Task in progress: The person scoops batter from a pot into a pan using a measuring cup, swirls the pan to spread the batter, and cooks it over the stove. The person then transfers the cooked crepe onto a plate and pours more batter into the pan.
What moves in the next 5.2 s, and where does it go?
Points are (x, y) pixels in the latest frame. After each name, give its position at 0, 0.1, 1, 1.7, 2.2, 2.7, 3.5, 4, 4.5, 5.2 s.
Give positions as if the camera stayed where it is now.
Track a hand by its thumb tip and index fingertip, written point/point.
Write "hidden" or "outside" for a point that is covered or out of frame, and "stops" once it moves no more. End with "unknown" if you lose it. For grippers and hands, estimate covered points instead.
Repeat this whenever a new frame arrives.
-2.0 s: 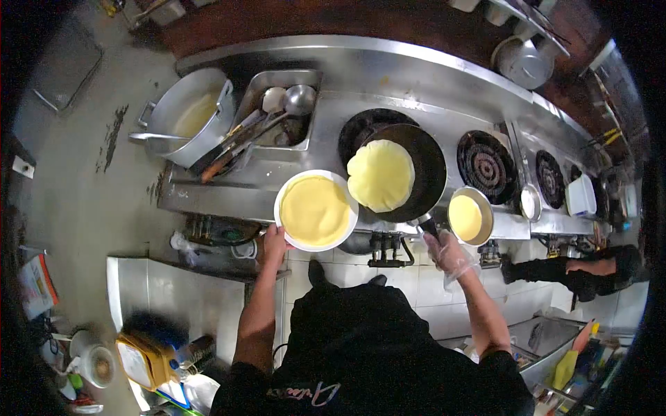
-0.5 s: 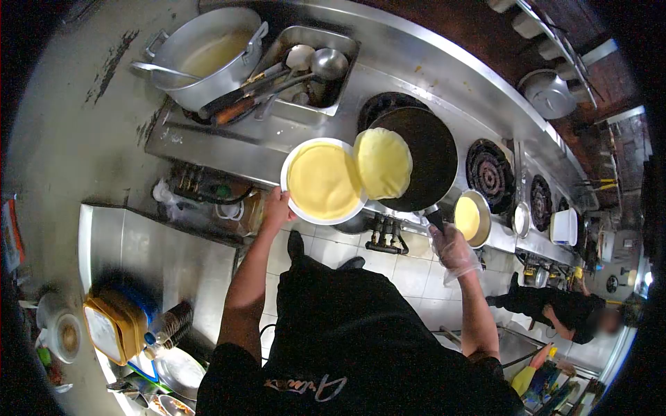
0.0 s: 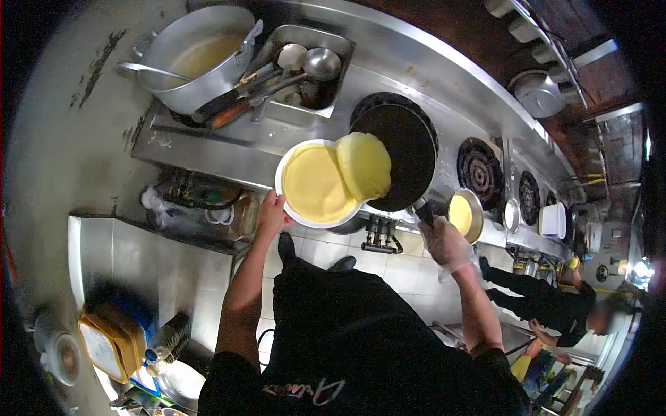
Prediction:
black frying pan: (391, 157) (389, 157) (382, 147) (380, 165) stops
white plate of stacked crepes: (319, 184) (319, 184) (299, 181) (262, 174) (275, 174) stops
thin yellow crepe: (363, 166) (358, 168) (298, 181) (262, 174) (275, 174) stops
metal measuring cup: hidden hidden hidden (421, 209) (421, 209) (486, 225) (478, 225) (464, 225) (468, 219) (477, 213)
metal pot of yellow batter: (464, 216) (464, 216) (464, 216) (464, 216) (464, 216) (471, 219) (495, 227) (496, 226) (508, 233) (508, 233)
left hand: (283, 195)/(285, 196) (283, 195)/(285, 196) (261, 190)/(265, 189) (231, 180)/(218, 182) (451, 247)/(439, 247) (454, 207)/(444, 208) (468, 206)/(461, 203) (459, 204)/(449, 202) (451, 218)/(433, 214) (368, 228)/(368, 235)
right hand: (423, 223)/(434, 229) (422, 223)/(434, 228) (410, 238)/(419, 236) (406, 238)/(415, 241) (431, 243)/(429, 243) (501, 244)/(500, 239) (491, 242)/(491, 236) (483, 242)/(479, 239) (488, 237)/(484, 234) (497, 232)/(493, 228)

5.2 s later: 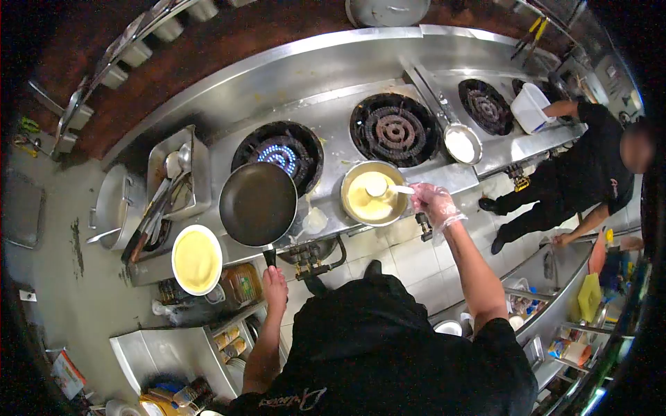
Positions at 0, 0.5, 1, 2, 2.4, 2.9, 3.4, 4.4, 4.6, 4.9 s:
black frying pan: (258, 204) (306, 181) (333, 175) (335, 175) (326, 171) (316, 168) (319, 170) (322, 158) (318, 153) (314, 147)
metal measuring cup: (376, 186) (350, 182) (335, 201) (312, 152) (307, 148) (313, 148) (313, 137) (299, 122) (294, 123) (291, 125)
left hand: (270, 266)/(280, 271) (287, 256)/(289, 263) (301, 247)/(301, 257) (300, 250)/(300, 260) (292, 248)/(291, 258) (280, 240)/(278, 253) (274, 235)/(281, 253) (280, 238)/(293, 255) (295, 241)/(291, 251) (291, 239)/(284, 244)
right hand: (416, 190)/(411, 188) (399, 182)/(391, 182) (379, 195)/(374, 194) (354, 161)/(342, 149) (357, 161)/(339, 147) (366, 164)/(343, 146) (373, 157)/(350, 142) (375, 157)/(347, 134) (374, 158)/(343, 135) (372, 159)/(343, 138)

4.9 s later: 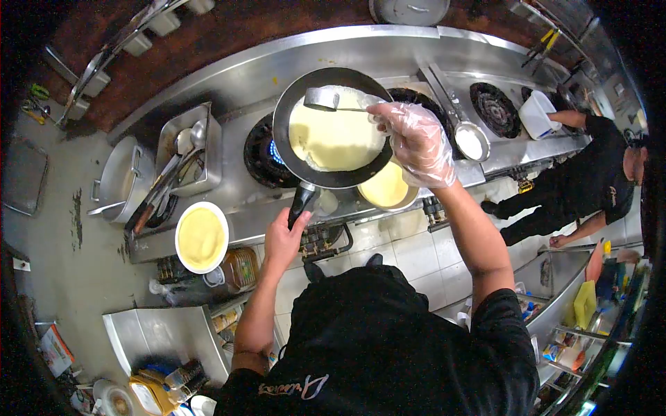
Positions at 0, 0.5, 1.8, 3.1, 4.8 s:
black frying pan: (334, 128) (328, 119) (309, 146) (289, 139) (292, 142)
pale yellow crepe: (335, 130) (327, 123) (312, 151) (291, 142) (291, 147)
metal measuring cup: (322, 99) (327, 100) (350, 94) (337, 208) (329, 202)
left hand: (307, 213)/(299, 219) (294, 199)/(279, 204) (257, 174)/(249, 198) (285, 192)/(290, 204) (289, 304)/(295, 295)
right hand: (398, 135)/(374, 112) (399, 135)/(381, 112) (417, 130)/(401, 111) (377, 219)/(371, 216) (388, 382)/(392, 381)

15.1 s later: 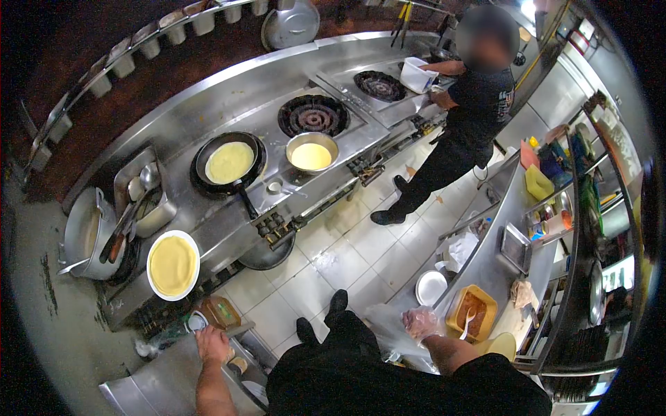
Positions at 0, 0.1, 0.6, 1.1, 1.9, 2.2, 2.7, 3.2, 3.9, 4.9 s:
white plate of stacked crepes: (173, 265) (173, 265) (173, 265) (173, 265) (173, 265) (173, 265) (173, 265) (173, 265) (173, 265) (198, 247)
thin yellow crepe: (173, 265) (173, 265) (173, 265) (173, 265) (173, 265) (173, 265) (173, 265) (173, 265) (173, 265) (198, 247)
left hand: (223, 334)/(220, 334) (222, 334)/(220, 334) (225, 336)/(219, 334) (226, 339)/(220, 338) (241, 313)/(241, 315) (243, 332)/(243, 334) (233, 302)/(235, 305) (233, 304)/(234, 313) (214, 306)/(218, 307) (175, 269)/(179, 273)
right hand: (407, 317)/(411, 321) (407, 318)/(411, 321) (407, 322)/(410, 319) (405, 323)/(407, 320) (276, 242)/(283, 240) (257, 221)/(269, 219) (234, 210)/(242, 218) (232, 208)/(237, 216) (239, 205)/(243, 213) (256, 187)/(269, 196)

